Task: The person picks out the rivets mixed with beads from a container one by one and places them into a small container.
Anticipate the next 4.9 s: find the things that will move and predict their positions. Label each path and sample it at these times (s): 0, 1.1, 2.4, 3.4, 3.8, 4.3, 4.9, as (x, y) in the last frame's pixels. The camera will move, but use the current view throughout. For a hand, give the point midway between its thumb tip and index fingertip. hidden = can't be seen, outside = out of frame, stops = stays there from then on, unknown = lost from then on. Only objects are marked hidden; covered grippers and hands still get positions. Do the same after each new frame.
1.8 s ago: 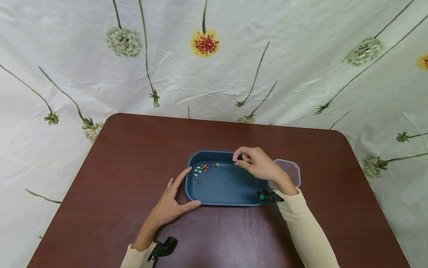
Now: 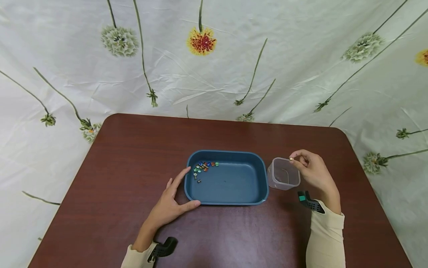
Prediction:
right hand: (280, 160) (281, 163) (270, 165) (247, 167) (240, 168) (231, 168) (213, 166)

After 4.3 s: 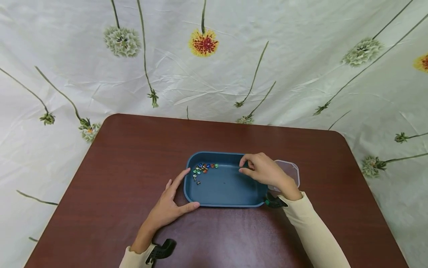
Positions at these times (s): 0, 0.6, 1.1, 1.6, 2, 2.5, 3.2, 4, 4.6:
right hand: (231, 169) (214, 167) (198, 175) (190, 181) (188, 183) (188, 184) (188, 182) (188, 180) (190, 178)

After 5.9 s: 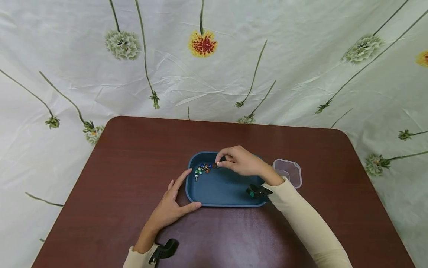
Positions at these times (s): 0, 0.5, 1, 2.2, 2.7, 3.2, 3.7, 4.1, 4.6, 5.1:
small metal rivet: (217, 163) (233, 160) (246, 160) (276, 163) (281, 166) (284, 168) (284, 168) (284, 168) (284, 168) hidden
right hand: (208, 164) (225, 160) (238, 161) (267, 165) (271, 167) (275, 169) stops

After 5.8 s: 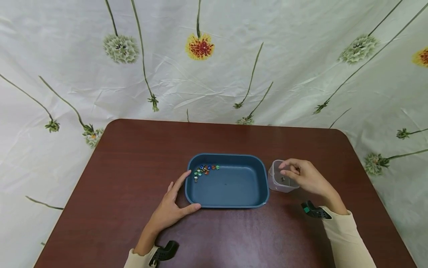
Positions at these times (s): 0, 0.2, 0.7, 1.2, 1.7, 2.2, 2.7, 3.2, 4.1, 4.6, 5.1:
right hand: (272, 171) (270, 171) (262, 171) (257, 172) (251, 172) (242, 172) (235, 174) (227, 173) (209, 172) (195, 176) (187, 181)

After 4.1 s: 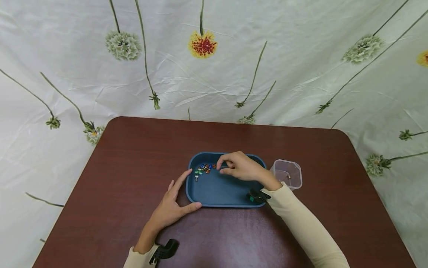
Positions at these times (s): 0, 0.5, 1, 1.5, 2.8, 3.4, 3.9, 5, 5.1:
small metal rivet: (197, 177) (197, 177) hidden hidden (198, 177) (198, 176) (203, 172) (231, 154) (233, 153)
right hand: (210, 171) (196, 175) (188, 179) (187, 180) (186, 178) (187, 176) (193, 171) (222, 153) (225, 153)

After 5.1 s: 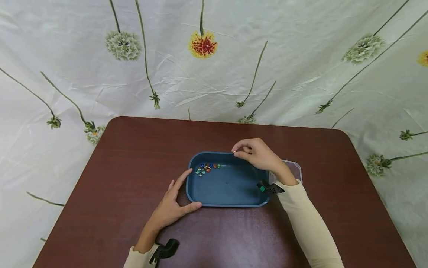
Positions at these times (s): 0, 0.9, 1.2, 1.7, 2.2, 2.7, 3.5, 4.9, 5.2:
small metal rivet: (233, 153) (280, 158) (284, 159) (287, 160) (281, 171) hidden hidden hidden hidden
right hand: (225, 153) (270, 159) (274, 161) (278, 161) (278, 161) (275, 162) (254, 158) (202, 169) (200, 167)

